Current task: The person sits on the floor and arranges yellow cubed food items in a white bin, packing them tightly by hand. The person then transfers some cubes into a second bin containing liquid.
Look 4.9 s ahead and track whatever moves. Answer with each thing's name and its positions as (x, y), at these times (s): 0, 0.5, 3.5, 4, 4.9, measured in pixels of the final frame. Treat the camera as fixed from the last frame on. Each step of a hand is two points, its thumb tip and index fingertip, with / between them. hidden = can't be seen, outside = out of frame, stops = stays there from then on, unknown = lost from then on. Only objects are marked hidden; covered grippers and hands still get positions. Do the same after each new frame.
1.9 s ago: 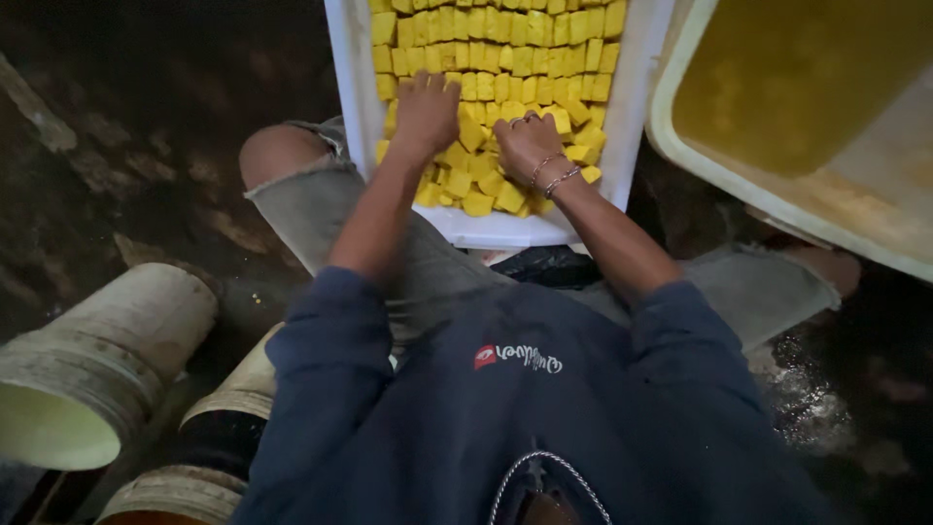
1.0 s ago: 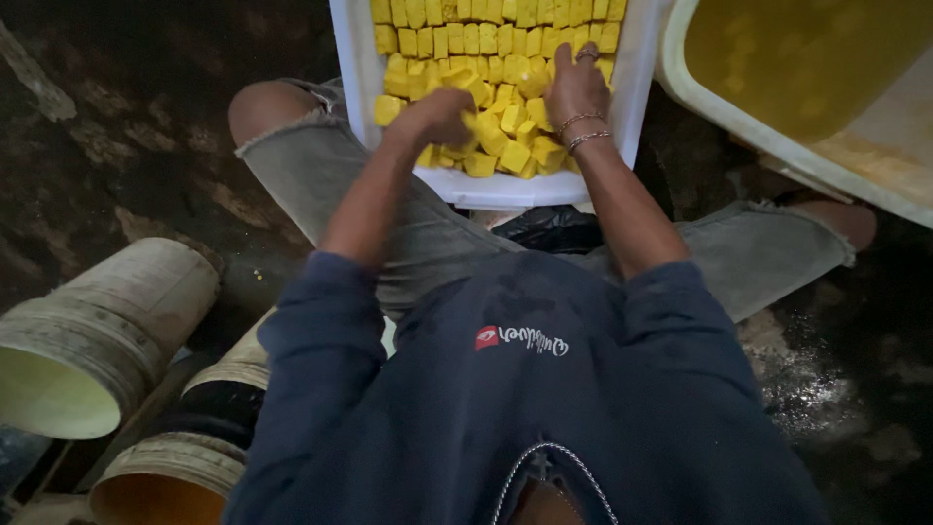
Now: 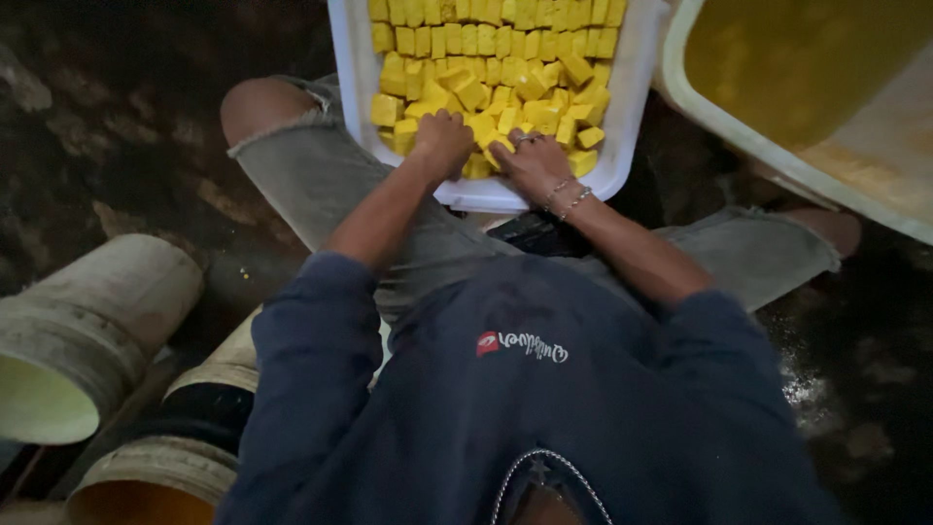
small bunch of yellow tofu cubes: (576, 70) (576, 70) hidden hidden (543, 81)
right hand: (498, 174)/(497, 151) (504, 170)/(501, 145) (573, 67)/(572, 49) (545, 87)/(550, 73) (536, 98)/(554, 66)

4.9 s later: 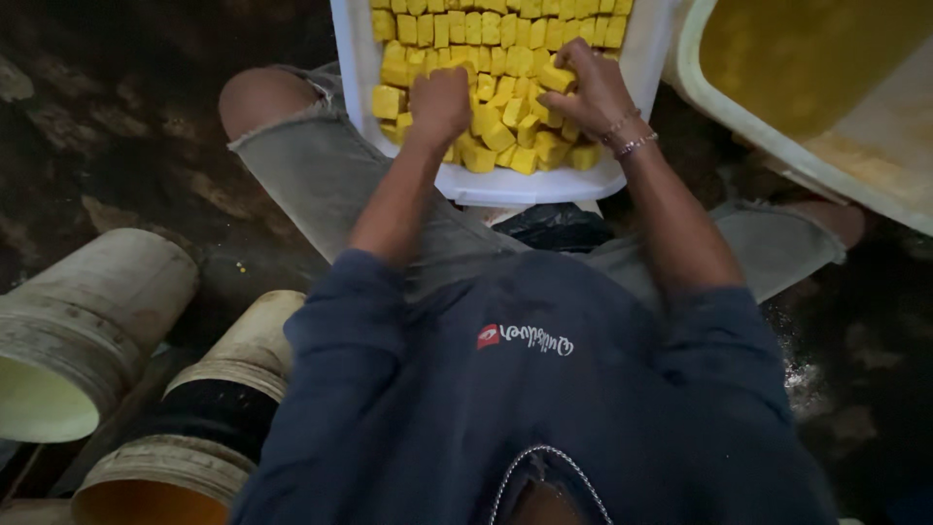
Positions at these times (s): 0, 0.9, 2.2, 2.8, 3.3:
small bunch of yellow tofu cubes: (555, 79) (627, 121) (607, 92) (601, 40) outside
yellow tofu cube: hidden hidden (530, 108) (542, 106) outside
left hand: (457, 102)/(457, 83) (513, 152)/(522, 124) (545, 164)/(539, 126) (545, 105)/(541, 92) outside
right hand: (548, 97)/(567, 64) (611, 125)/(643, 114) (583, 111)/(622, 87) (588, 43)/(626, 23) outside

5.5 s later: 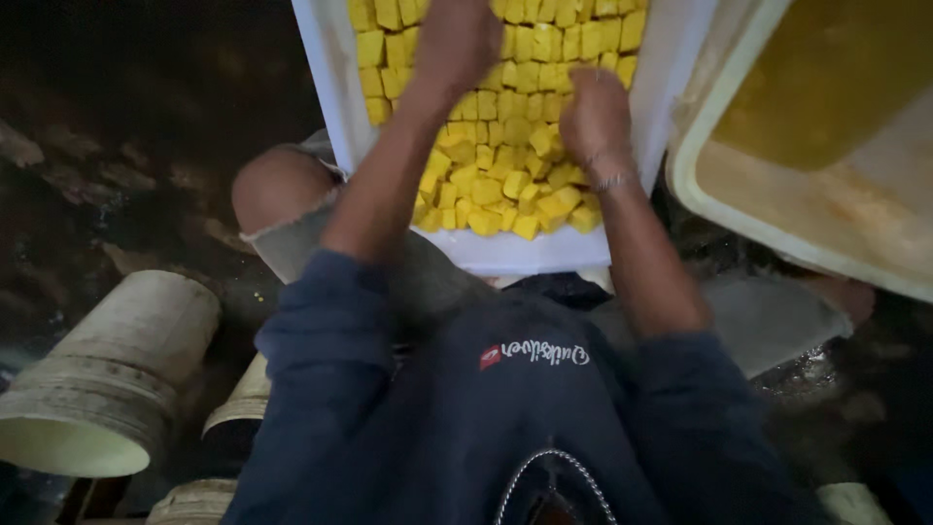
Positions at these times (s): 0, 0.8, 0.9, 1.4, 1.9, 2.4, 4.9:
yellow tofu cube: hidden (495, 78) (498, 75) (480, 94) (467, 108) (412, 35) hidden
left hand: (506, 52)/(514, 23) (487, 81)/(482, 76) (484, 75)/(482, 72) (472, 144)/(470, 128) (471, 116)/(464, 85) (423, 42)/(419, 22) outside
right hand: (575, 97)/(569, 78) (558, 134)/(571, 115) (541, 152)/(542, 135) (546, 154)/(547, 130) (493, 190)/(482, 175) (475, 192)/(477, 183) unknown

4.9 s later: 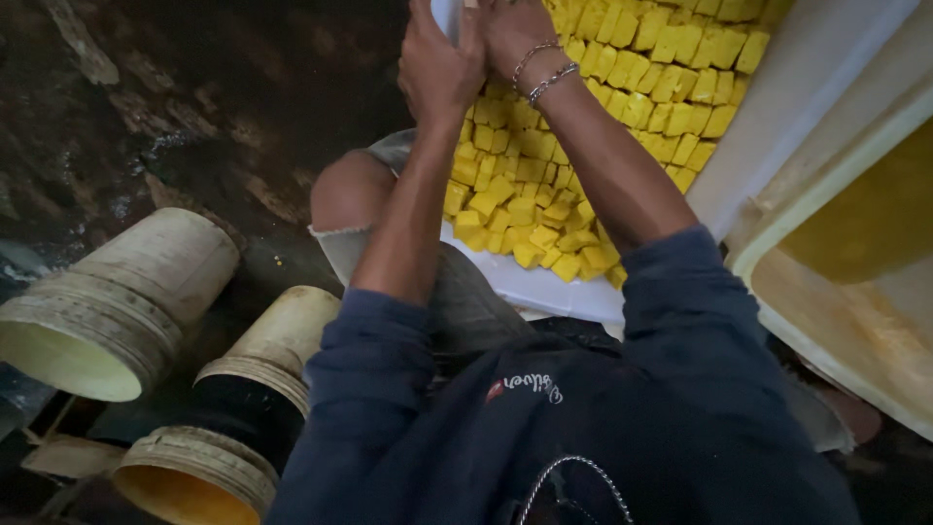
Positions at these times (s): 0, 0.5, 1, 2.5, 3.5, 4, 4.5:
small bunch of yellow tofu cubes: hidden hidden hidden (606, 245) (604, 194) (664, 147) hidden
small bunch of yellow tofu cubes: hidden hidden hidden (556, 257) (563, 246) (618, 191) outside
left hand: (470, 13)/outside (480, 34)/(455, 46) (514, 87)/(505, 70) (524, 269)/(533, 266) (545, 266)/(563, 235) (623, 179)/(619, 176) outside

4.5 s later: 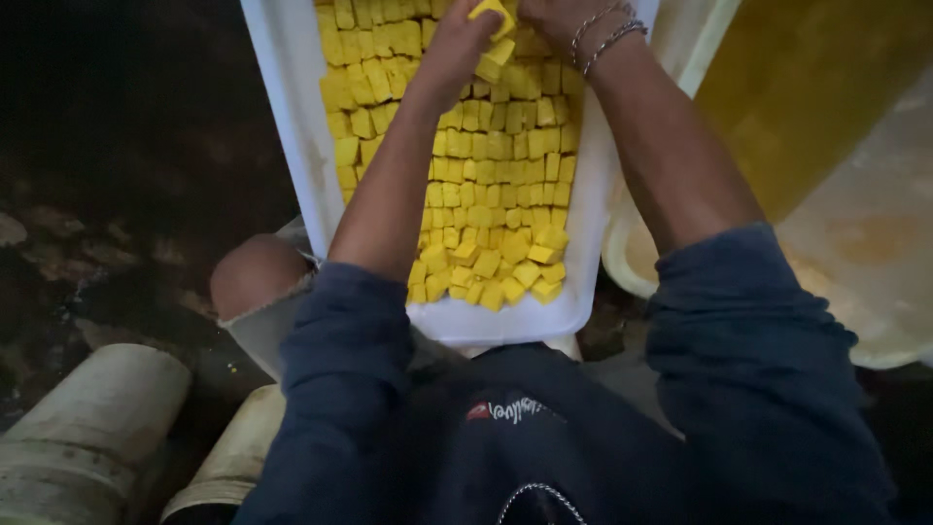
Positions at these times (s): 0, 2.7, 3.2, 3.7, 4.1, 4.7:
yellow tofu cube: (362, 249) (362, 249) (382, 224) (401, 198) (418, 176) hidden
left hand: (497, 16)/(495, 11) (419, 134)/(416, 124) (398, 197)/(383, 183) (398, 192)/(389, 177) (425, 186)/(411, 171) (408, 227)/(411, 191)
right hand: (529, 39)/(534, 4) (540, 246)/(543, 229) (542, 245)/(543, 235) (543, 244)/(543, 229) (519, 234)/(527, 220) (514, 223)/(522, 203)

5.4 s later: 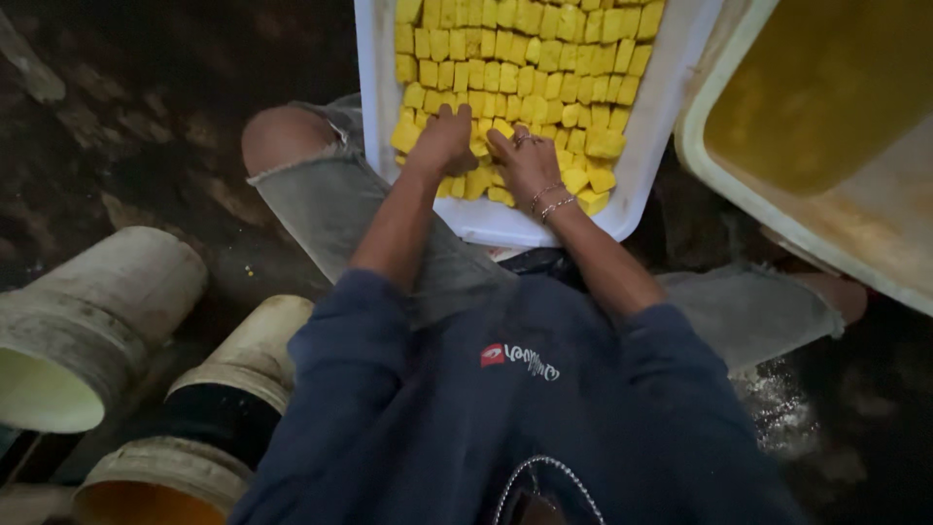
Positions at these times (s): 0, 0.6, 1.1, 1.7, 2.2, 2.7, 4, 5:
yellow tofu cube: hidden hidden hidden outside (546, 46) (532, 49) hidden hidden
yellow tofu cube: hidden hidden hidden (544, 33) (573, 49) (545, 63) hidden hidden
left hand: (466, 161)/(461, 116) (487, 162)/(485, 122) (485, 161)/(500, 133) (514, 8)/outside (529, 29)/(549, 13) (503, 33)/(530, 26) outside outside
right hand: (496, 161)/(487, 135) outside outside (513, 53)/outside (561, 72)/(597, 36) (528, 66)/(553, 37) unknown

